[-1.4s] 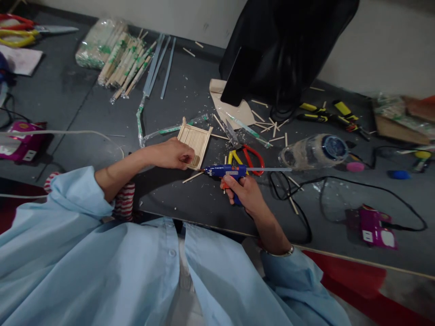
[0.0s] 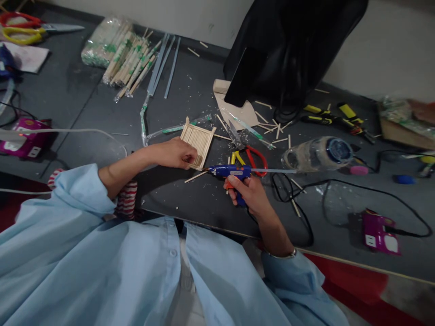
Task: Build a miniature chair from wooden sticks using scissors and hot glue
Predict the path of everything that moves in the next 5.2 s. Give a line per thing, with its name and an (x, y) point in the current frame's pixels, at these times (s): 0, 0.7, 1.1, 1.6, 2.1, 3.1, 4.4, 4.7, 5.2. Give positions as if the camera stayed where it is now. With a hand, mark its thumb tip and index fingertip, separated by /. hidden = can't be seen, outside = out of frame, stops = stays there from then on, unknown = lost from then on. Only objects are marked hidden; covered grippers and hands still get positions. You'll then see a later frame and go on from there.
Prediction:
blue hot glue gun: (234, 173) (235, 171) (234, 172) (234, 172) (235, 171) (237, 171) (255, 177) stops
short wooden stick piece: hidden hidden hidden hidden hidden (189, 145) hidden hidden (208, 163)
left hand: (188, 166)/(189, 165) (188, 166)/(189, 165) (189, 166)/(189, 164) (188, 166)/(190, 165) (188, 166)/(190, 164) (199, 134)/(199, 143) (202, 163)/(207, 156) (201, 163)/(209, 155) (201, 154)/(206, 141)
right hand: (227, 175)/(226, 185) (228, 174)/(226, 184) (227, 174)/(226, 184) (226, 174)/(225, 184) (228, 175)/(226, 183) (231, 174)/(228, 180) (268, 180)/(272, 177) (212, 175)/(212, 161) (207, 166)/(207, 158)

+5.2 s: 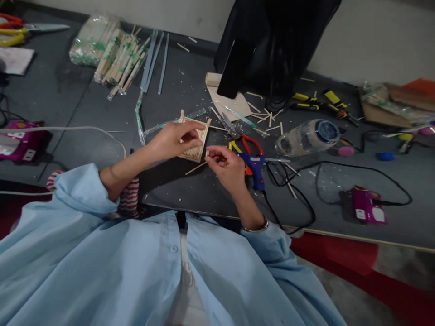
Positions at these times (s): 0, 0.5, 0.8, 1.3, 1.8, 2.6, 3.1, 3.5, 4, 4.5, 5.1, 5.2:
wooden stick chair seat with legs: (194, 139) (194, 139) (194, 139) (194, 139) (194, 139) (194, 139) (194, 139) (194, 139) (190, 128) (202, 139) (191, 154) (192, 154)
short wooden stick piece: (207, 154) (203, 158) (201, 159) (200, 159) (200, 159) (199, 159) (199, 159) (198, 158) (203, 147) (205, 143) (209, 137) (210, 136)
left hand: (199, 145)/(203, 132) (188, 161)/(191, 159) (188, 160)/(192, 159) (189, 159)/(192, 159) (189, 160)/(192, 159) (191, 160)/(193, 159) (190, 159)/(194, 159) (189, 159)/(192, 158) (198, 149)/(197, 148) (205, 149)/(209, 149) (203, 147)/(208, 143) (204, 142)/(208, 142)
right hand: (206, 157)/(205, 149) (202, 159)/(204, 157) (200, 159)/(203, 158) (200, 159)/(200, 158) (207, 159)/(208, 147) (198, 159)/(198, 159) (198, 160)/(197, 159) (200, 161)/(200, 156) (202, 158)/(206, 143) (214, 154)/(216, 141) (217, 143)/(208, 133) (219, 140)/(213, 125)

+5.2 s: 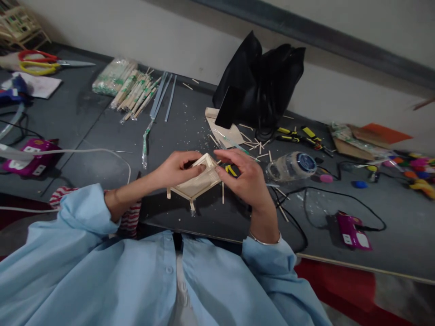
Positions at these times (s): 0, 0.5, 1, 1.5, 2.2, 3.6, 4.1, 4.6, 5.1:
wooden stick chair seat with legs: (196, 179) (197, 179) (200, 178) (201, 179) (203, 180) (204, 180) (212, 172) (207, 171) (208, 177)
short wooden stick piece: (210, 162) (212, 167) (211, 168) (211, 169) (209, 171) (208, 170) (203, 165) (196, 155) (205, 168)
left hand: (205, 168)/(208, 167) (204, 167)/(208, 161) (207, 171)/(210, 164) (205, 173)/(211, 163) (204, 173)/(212, 163) (204, 172)/(211, 163) (204, 170)/(208, 160) (205, 160)/(204, 156) (207, 171)/(211, 163)
right hand: (218, 166)/(213, 154) (207, 168)/(212, 157) (206, 171)/(213, 156) (207, 173)/(208, 163) (206, 175)/(205, 166) (204, 172)/(205, 166) (197, 179)/(205, 168) (198, 179)/(200, 165) (201, 172)/(205, 164)

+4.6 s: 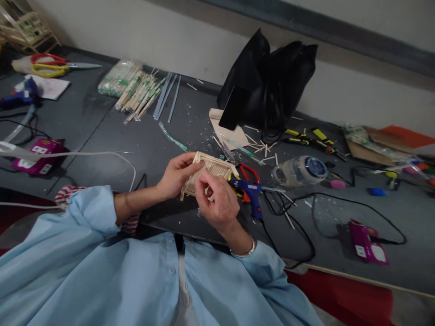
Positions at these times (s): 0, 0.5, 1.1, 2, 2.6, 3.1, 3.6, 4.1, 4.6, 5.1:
wooden stick chair seat with legs: (207, 174) (209, 181) (213, 181) (213, 182) (208, 175) (206, 175) (214, 177) stops
short wooden stick piece: (197, 158) (205, 171) (205, 178) (205, 179) (195, 155) (192, 150) (199, 149) (201, 149) (200, 152) (201, 153)
left hand: (206, 163)/(205, 159) (208, 175)/(212, 165) (207, 178)/(214, 168) (207, 178)/(214, 168) (205, 161)/(205, 153) (201, 156)/(202, 152) (199, 160)/(204, 143) stops
right hand: (198, 182)/(200, 169) (201, 175)/(205, 167) (202, 179)/(203, 172) (202, 179)/(202, 173) (209, 183)/(220, 170) (234, 161)/(236, 149) (227, 157)/(227, 151) (228, 157)/(226, 152) (230, 157)/(229, 149) (233, 158)/(234, 148)

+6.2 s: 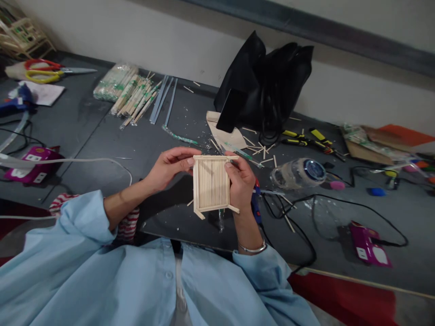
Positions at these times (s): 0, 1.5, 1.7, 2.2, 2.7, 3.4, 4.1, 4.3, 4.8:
left hand: (196, 160)/(199, 153) (193, 155)/(198, 154) (194, 156)/(198, 154) (190, 149)/(193, 153) (194, 154)/(196, 155) (195, 156)/(195, 155) (195, 155)/(192, 155) (194, 154)/(193, 155) (191, 149)/(187, 158)
right hand: (226, 163)/(226, 154) (222, 162)/(220, 157) (222, 162)/(220, 157) (224, 161)/(223, 155) (222, 161)/(221, 156) (221, 162)/(220, 157) (220, 162)/(220, 157) (219, 162)/(219, 158) (217, 163)/(217, 157)

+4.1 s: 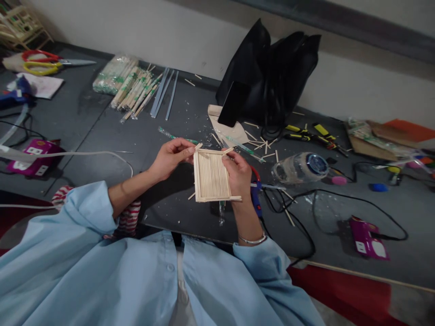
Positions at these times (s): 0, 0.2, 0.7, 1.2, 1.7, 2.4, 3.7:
wooden stick chair seat with legs: (213, 175) (212, 175) (208, 175) (212, 175) (210, 173) (202, 172) (210, 179)
left hand: (197, 149)/(194, 149) (196, 147)/(194, 149) (192, 142)/(188, 152) (186, 136)/(180, 149) (192, 146)/(197, 144) (196, 150)/(198, 143) (196, 151)/(197, 150)

